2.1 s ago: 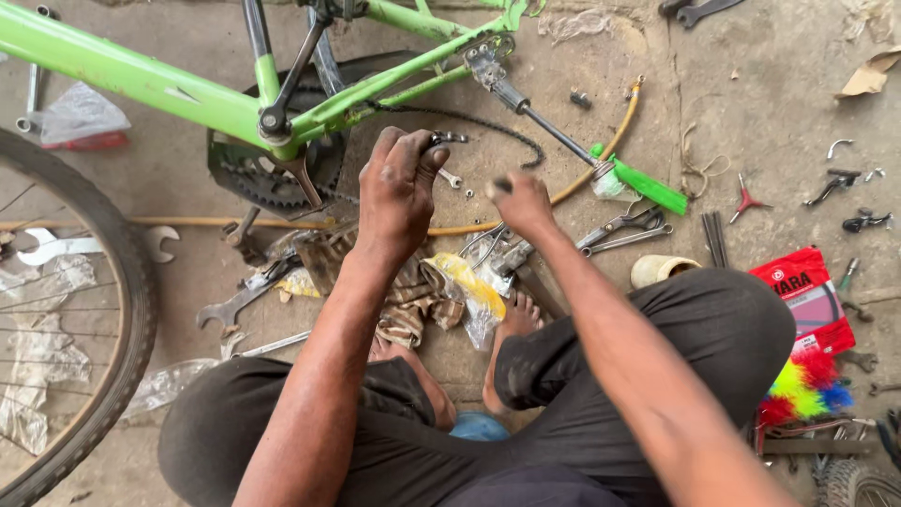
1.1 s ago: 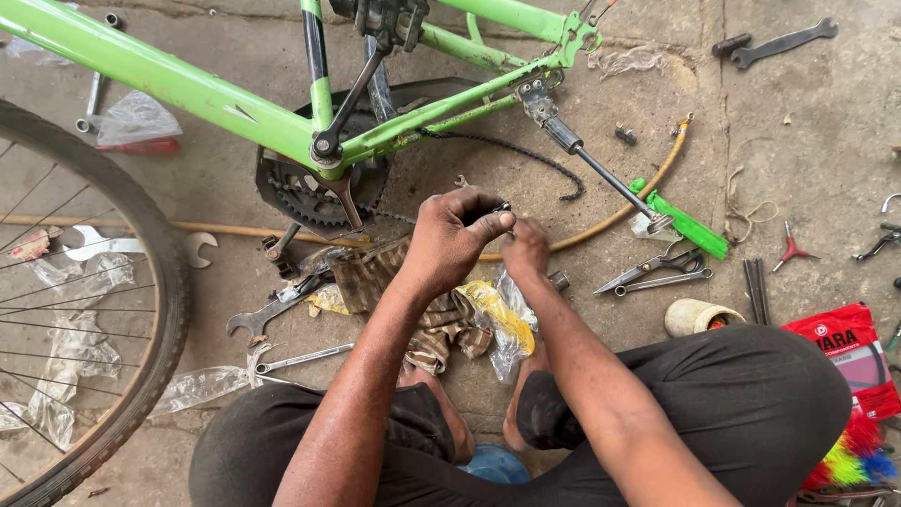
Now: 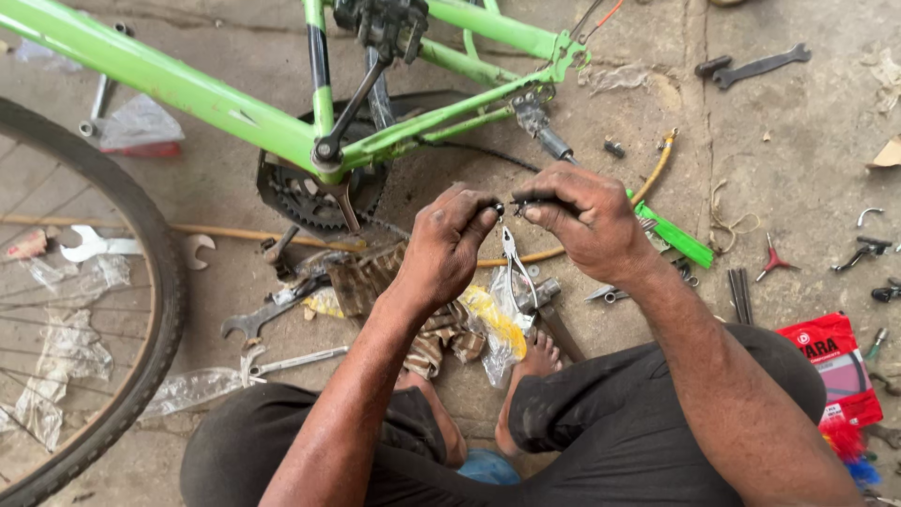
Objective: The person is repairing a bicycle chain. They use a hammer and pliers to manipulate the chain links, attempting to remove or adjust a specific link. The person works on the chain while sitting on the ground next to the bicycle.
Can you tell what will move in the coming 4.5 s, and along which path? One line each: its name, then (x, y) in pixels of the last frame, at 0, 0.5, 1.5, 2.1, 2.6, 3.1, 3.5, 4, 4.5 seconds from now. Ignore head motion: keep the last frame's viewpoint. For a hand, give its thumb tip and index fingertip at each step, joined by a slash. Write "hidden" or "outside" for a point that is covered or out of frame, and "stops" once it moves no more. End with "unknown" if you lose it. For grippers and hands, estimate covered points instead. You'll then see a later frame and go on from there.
black bicycle chain: (507, 207) (500, 205) (497, 210) (485, 185) (476, 169) (475, 167) (473, 168) (487, 176) (491, 183)
metal pliers: (514, 263) (514, 263) (514, 263) (508, 257) (495, 207) (505, 215) (507, 210) (501, 206) (499, 208)
left hand: (492, 210)/(492, 202) (492, 211)/(492, 201) (497, 220)/(487, 200) (469, 199)/(474, 179) (459, 193)/(464, 176) (460, 187)/(462, 172) (460, 190)/(460, 180) (468, 194)/(461, 189) (467, 196)/(462, 194)
right hand: (524, 213)/(519, 193) (516, 209)/(513, 191) (508, 207)/(504, 197) (497, 274)/(522, 242) (497, 248)/(486, 242) (524, 285)/(498, 230) (530, 282)/(507, 199) (524, 276)/(498, 192) (499, 262)/(500, 234)

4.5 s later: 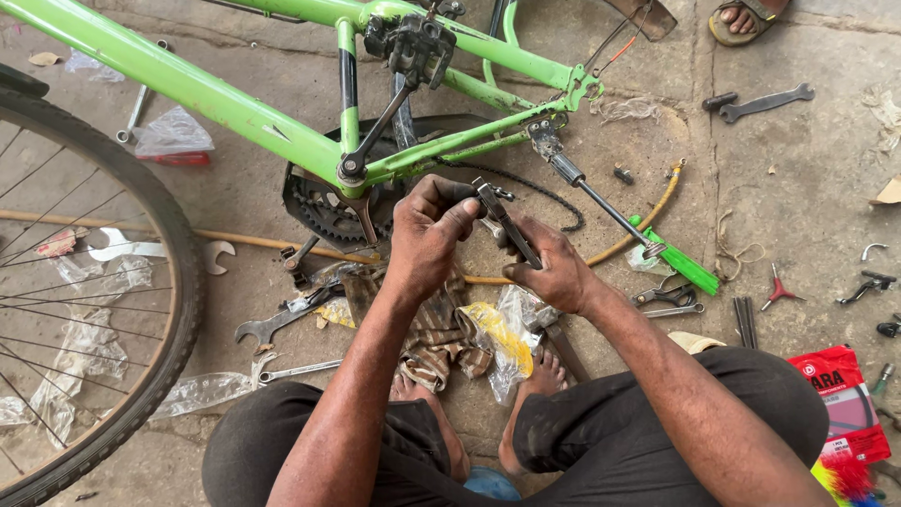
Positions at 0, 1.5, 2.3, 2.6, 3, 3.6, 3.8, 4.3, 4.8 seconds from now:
black bicycle chain: (497, 193) (514, 222) (526, 224) (520, 228) (514, 233) (494, 254) (499, 250) (477, 267) (478, 272)
metal pliers: (504, 220) (562, 176) (557, 246) (552, 246) (551, 245) (519, 258) (541, 251) (546, 230) (559, 240)
left hand: (474, 203)/(470, 202) (511, 239)/(512, 221) (519, 235)/(519, 224) (515, 237)/(514, 228) (514, 241)/(505, 241) (492, 264)/(486, 267) (492, 269)/(488, 264) (457, 278)/(462, 273) (455, 282)/(458, 275)
right hand: (501, 270)/(503, 245) (533, 219)/(532, 200) (550, 288)/(557, 246) (548, 285)/(553, 251) (545, 280)/(550, 273) (556, 287)/(550, 278) (561, 288)/(565, 277) (542, 275)/(543, 257) (511, 282)/(504, 279)

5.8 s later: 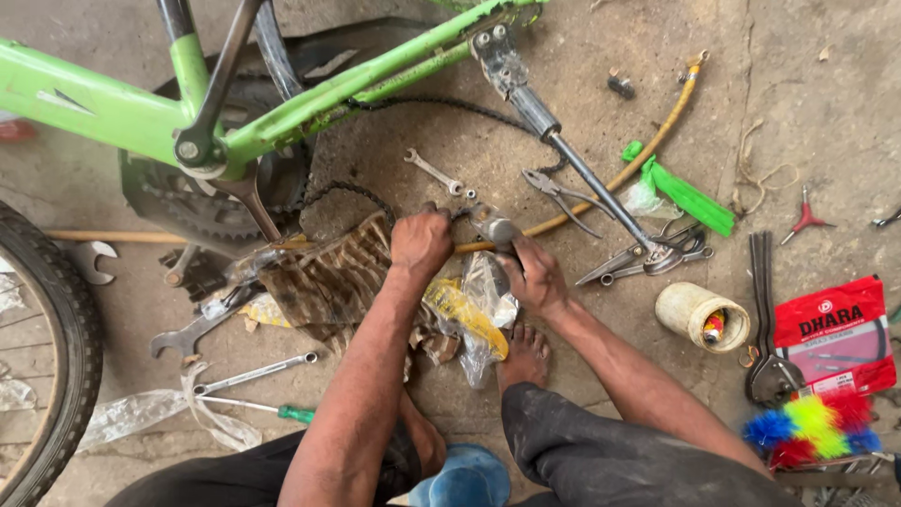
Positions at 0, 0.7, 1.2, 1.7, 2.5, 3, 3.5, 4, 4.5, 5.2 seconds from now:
hammer with dark wooden handle: (503, 239) (481, 222) (498, 226) (547, 215) (547, 215) (547, 215) (547, 215) (511, 228) (507, 236) (531, 215)
left hand: (441, 228)/(442, 227) (440, 233)/(442, 229) (438, 234)/(443, 232) (442, 234)/(440, 225) (442, 235)/(443, 227) (443, 233)/(442, 227) (441, 236)/(442, 226) (440, 236)/(441, 228) (439, 232)/(442, 227) (441, 234)/(460, 211)
right hand: (504, 253)/(504, 231) (492, 242)/(496, 227) (507, 246)/(509, 222) (494, 238)/(477, 230) (483, 215)/(483, 218) (480, 217)/(471, 205) (477, 224)/(465, 187) (496, 226)/(503, 193) (512, 255)/(518, 227) (530, 229)/(526, 237)

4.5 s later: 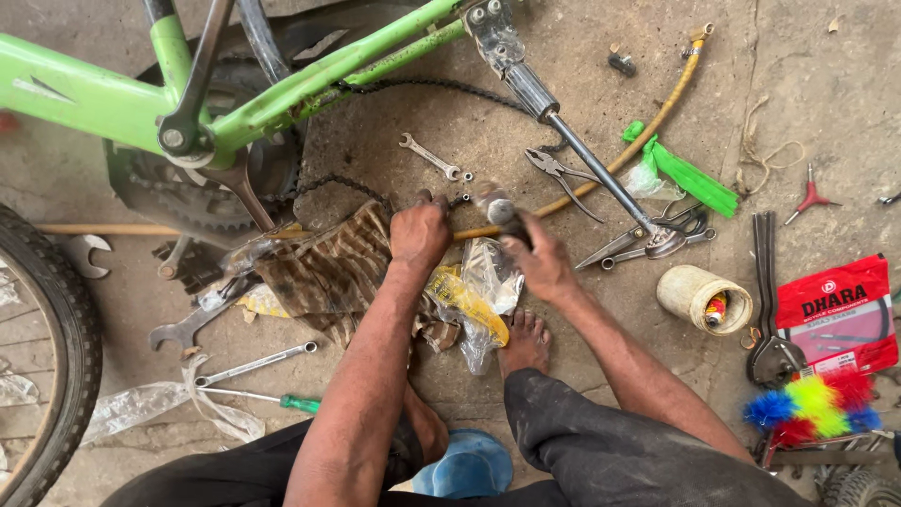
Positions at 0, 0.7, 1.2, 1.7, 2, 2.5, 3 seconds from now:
hammer with dark wooden handle: (507, 220) (531, 198) (517, 206) (498, 199) (520, 187) (520, 192) (480, 201)
left hand: (437, 217)/(440, 212) (439, 219)/(458, 195) (433, 222)/(441, 208) (439, 220)/(447, 205) (440, 220)/(443, 211) (433, 219)/(432, 212) (433, 222)/(434, 212)
right hand: (511, 240)/(517, 211) (529, 212)/(526, 221) (517, 230)/(521, 207) (502, 230)/(509, 193) (520, 219)/(526, 199) (521, 223)/(532, 198) (489, 230)/(495, 199)

